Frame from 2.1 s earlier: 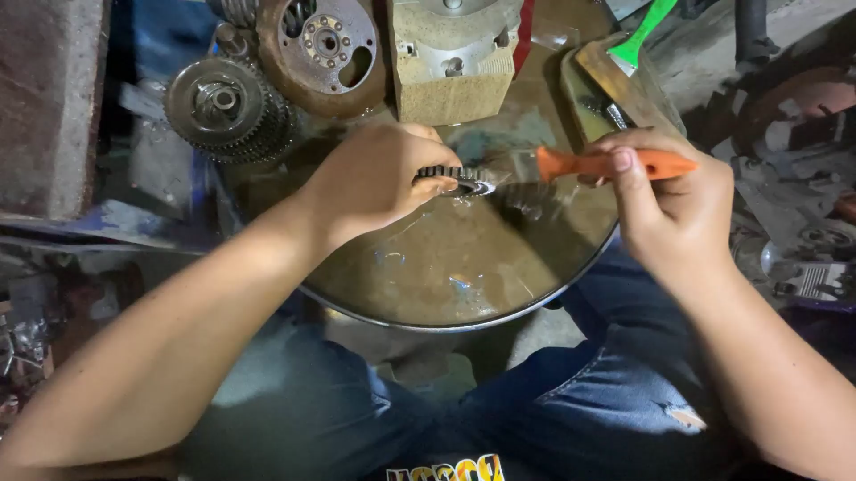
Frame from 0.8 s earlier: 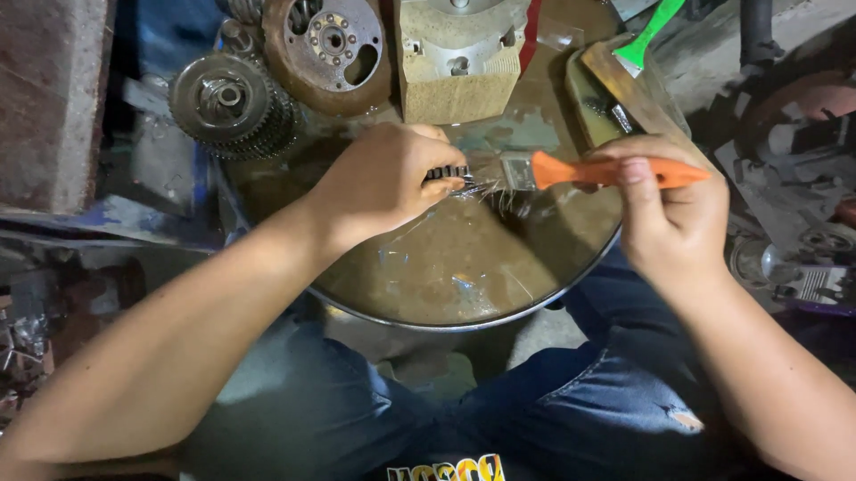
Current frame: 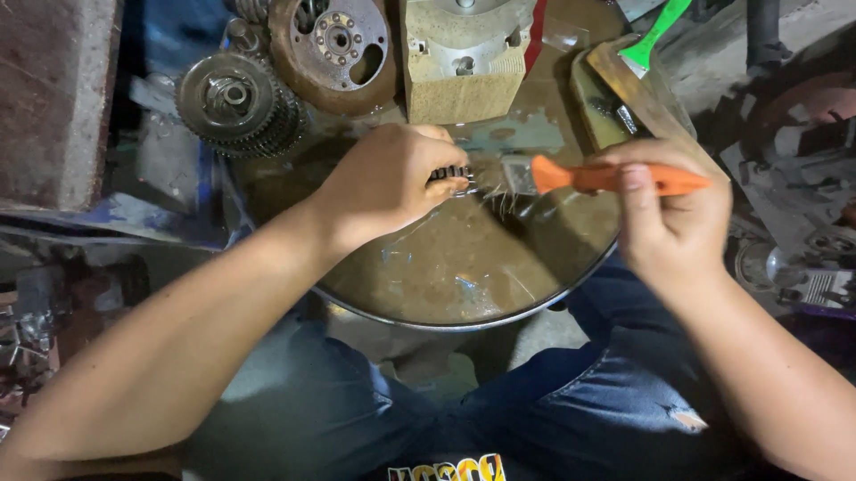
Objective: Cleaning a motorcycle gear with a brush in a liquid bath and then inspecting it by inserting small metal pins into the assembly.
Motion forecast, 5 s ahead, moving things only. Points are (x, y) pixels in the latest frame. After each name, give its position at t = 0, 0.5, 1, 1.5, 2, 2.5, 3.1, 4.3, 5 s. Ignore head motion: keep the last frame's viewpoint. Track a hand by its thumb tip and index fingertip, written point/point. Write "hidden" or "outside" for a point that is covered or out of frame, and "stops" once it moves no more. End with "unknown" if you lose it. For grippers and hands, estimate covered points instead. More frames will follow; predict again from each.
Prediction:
orange-handled paintbrush: (586, 178) (578, 173) (584, 165) (592, 160) (680, 126) (678, 123) (688, 104) (580, 152) (606, 145)
left hand: (457, 188)/(462, 171) (453, 186)/(463, 169) (454, 189)/(463, 169) (456, 187)/(463, 168) (453, 182)/(459, 171) (449, 178)/(453, 161) (448, 181)/(443, 178) (445, 186)/(459, 176) (440, 182)/(454, 177)
right hand: (626, 168)/(608, 162) (614, 159)/(599, 157) (616, 151)/(600, 151) (626, 146)/(611, 149) (710, 108)/(712, 112) (716, 109)/(714, 118) (764, 79)/(720, 91) (612, 150)/(600, 141) (643, 124)/(627, 124)

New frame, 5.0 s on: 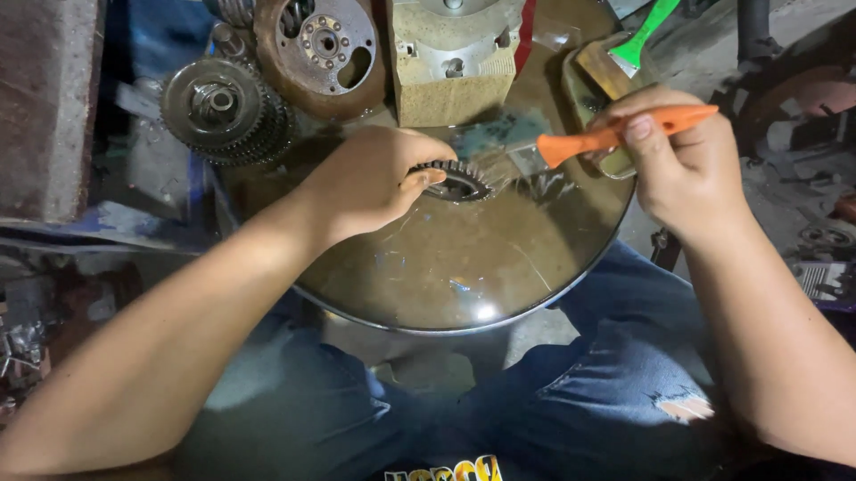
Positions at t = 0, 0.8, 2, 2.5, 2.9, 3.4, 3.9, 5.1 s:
dark steel ring gear: (448, 180) (455, 188) (436, 168) (429, 173) (433, 175) (448, 170) (454, 172) (453, 176)
orange-handled paintbrush: (594, 140) (597, 135) (683, 112) (569, 145) (562, 148) (577, 129) (605, 130) (641, 136)
left hand: (428, 181)/(443, 176) (428, 189)/(456, 178) (421, 162)/(433, 140) (430, 186)/(455, 156) (437, 186)/(460, 151) (427, 177)/(446, 159) (430, 177)/(445, 159) (430, 176)/(451, 156)
right hand: (631, 119)/(615, 119) (638, 109)/(618, 109) (726, 77)/(707, 102) (637, 128)/(607, 120) (610, 133)/(589, 127) (620, 116)/(603, 114) (651, 111)/(628, 116) (656, 147)/(655, 127)

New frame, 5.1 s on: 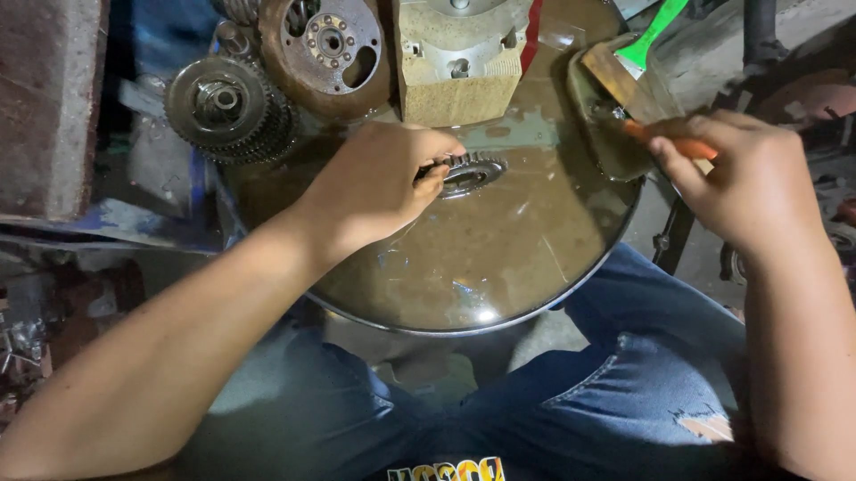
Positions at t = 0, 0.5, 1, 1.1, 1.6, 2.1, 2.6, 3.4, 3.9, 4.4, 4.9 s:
orange-handled paintbrush: (650, 136) (631, 163) (632, 175) stops
small black wire brush: (619, 115) (619, 115) (619, 115) (619, 115) (660, 135) (656, 133) (664, 135) (585, 154) (508, 182) stops
left hand: (436, 174)/(457, 154) (431, 167)/(448, 144) (436, 165)/(450, 142) (439, 169)/(455, 148) (437, 175)/(454, 149) (436, 174)/(454, 143) (436, 175)/(446, 157) (440, 166)/(448, 155) (447, 169)/(449, 169) (448, 173)/(448, 175) (448, 171)/(457, 163)
right hand: (664, 148)/(664, 127) (640, 203)/(621, 170) (667, 167)/(671, 138) (670, 162)/(680, 136) (643, 131)/(658, 115) (667, 125)/(682, 119) (662, 127)/(683, 117) (569, 165)/(574, 155) (505, 180)/(507, 167) (504, 182)/(507, 170) (498, 183)/(503, 169)

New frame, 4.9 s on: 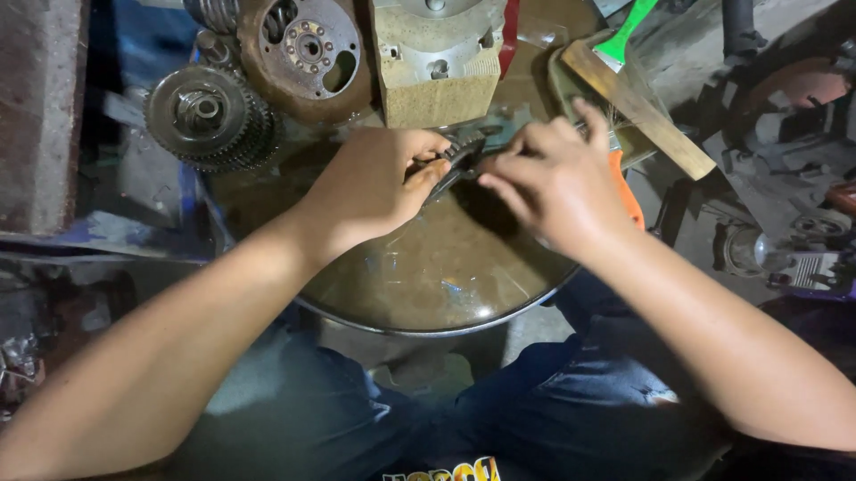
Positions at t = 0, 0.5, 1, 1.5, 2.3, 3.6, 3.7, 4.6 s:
small black wire brush: (484, 174) (486, 169) (489, 167) (503, 157) (489, 170) (483, 182) stops
right hand: (487, 182)/(491, 168) (490, 179)/(496, 169) (497, 175)/(497, 161) (515, 158)/(516, 146) (486, 180)/(490, 168) (488, 191)/(483, 185) (491, 175)/(492, 174) (490, 174)/(483, 176)

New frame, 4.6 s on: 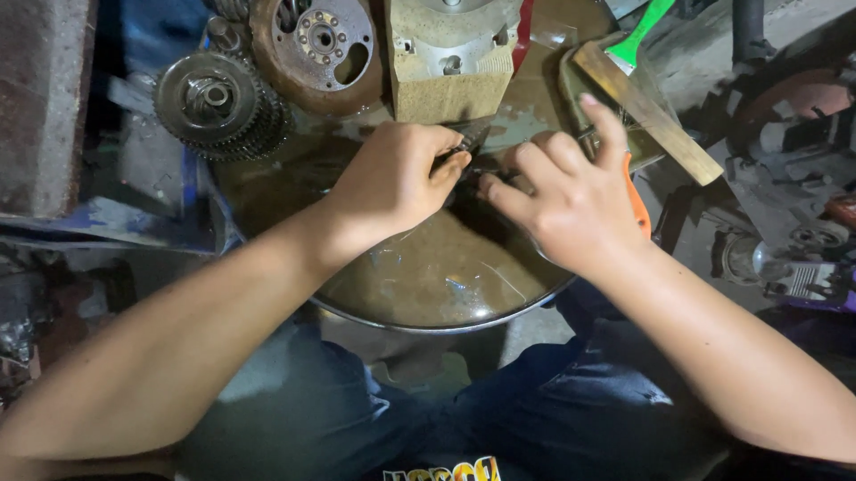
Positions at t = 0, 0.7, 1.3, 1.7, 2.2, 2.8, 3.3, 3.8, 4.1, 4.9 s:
dark steel ring gear: (461, 158) (463, 160) (469, 156) (469, 155) (456, 159) (453, 168) (461, 163) (465, 165) (466, 163) (488, 176)
small black wire brush: (491, 176) (483, 183) (516, 154) (514, 154) (527, 142) (512, 177) (516, 175) (518, 169) (536, 152) (534, 162)
left hand: (460, 162)/(451, 162) (459, 164)/(453, 169) (455, 163)/(452, 170) (451, 162)/(453, 168) (448, 162)/(447, 148) (428, 149)/(427, 130) (437, 143)/(446, 139) (436, 152)/(442, 128) (439, 154)/(443, 127) (467, 162)/(483, 140)
right hand: (499, 172)/(492, 175) (493, 195)/(483, 185) (504, 162)/(515, 152) (495, 168)/(508, 154) (519, 151)/(529, 139) (502, 200)/(509, 186) (507, 191)/(526, 189) (509, 190)/(522, 177) (525, 173)/(544, 164) (527, 189)/(528, 166)

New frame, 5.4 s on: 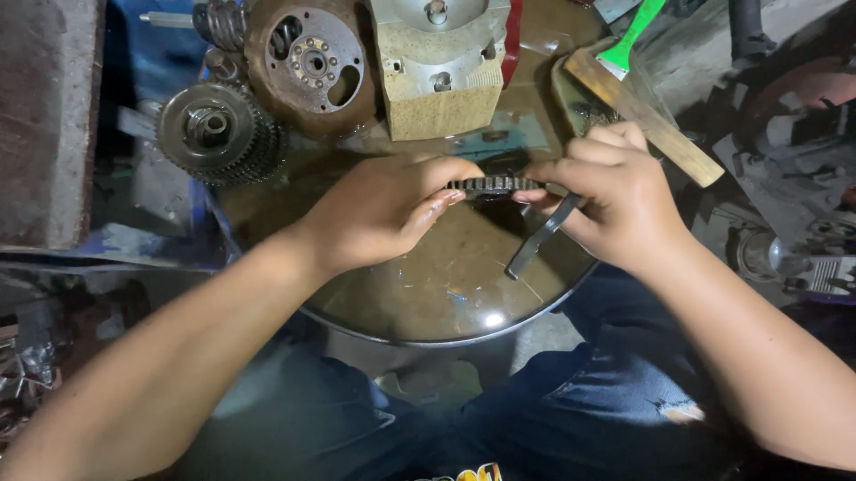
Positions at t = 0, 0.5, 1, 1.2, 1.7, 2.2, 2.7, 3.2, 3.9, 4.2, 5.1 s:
dark steel ring gear: (491, 186) (503, 175) (504, 177) (507, 171) (504, 191) (479, 207) (462, 253) (467, 246) (435, 189) (434, 187) (432, 182)
small black wire brush: (555, 219) (547, 255) (541, 273) (544, 277) (554, 234) (536, 223) (513, 282) (517, 215) (505, 214) (507, 192) (508, 185)
left hand: (453, 191)/(475, 178) (456, 207)/(482, 181) (464, 209)/(479, 193) (472, 195)/(488, 191) (464, 191)/(471, 178) (454, 210)/(453, 194) (475, 196)/(475, 244) (467, 172)/(523, 200) (401, 130)/(476, 136) (398, 132)/(472, 131) (402, 134)/(462, 122)
right hand: (520, 195)/(528, 178) (544, 167)/(542, 182) (547, 187)/(550, 215) (544, 187)/(555, 222) (520, 197)/(549, 177) (522, 216)/(529, 199) (490, 262)/(492, 240) (515, 232)/(501, 188) (509, 226)/(523, 208) (516, 212)/(524, 197) (513, 200)/(524, 187)

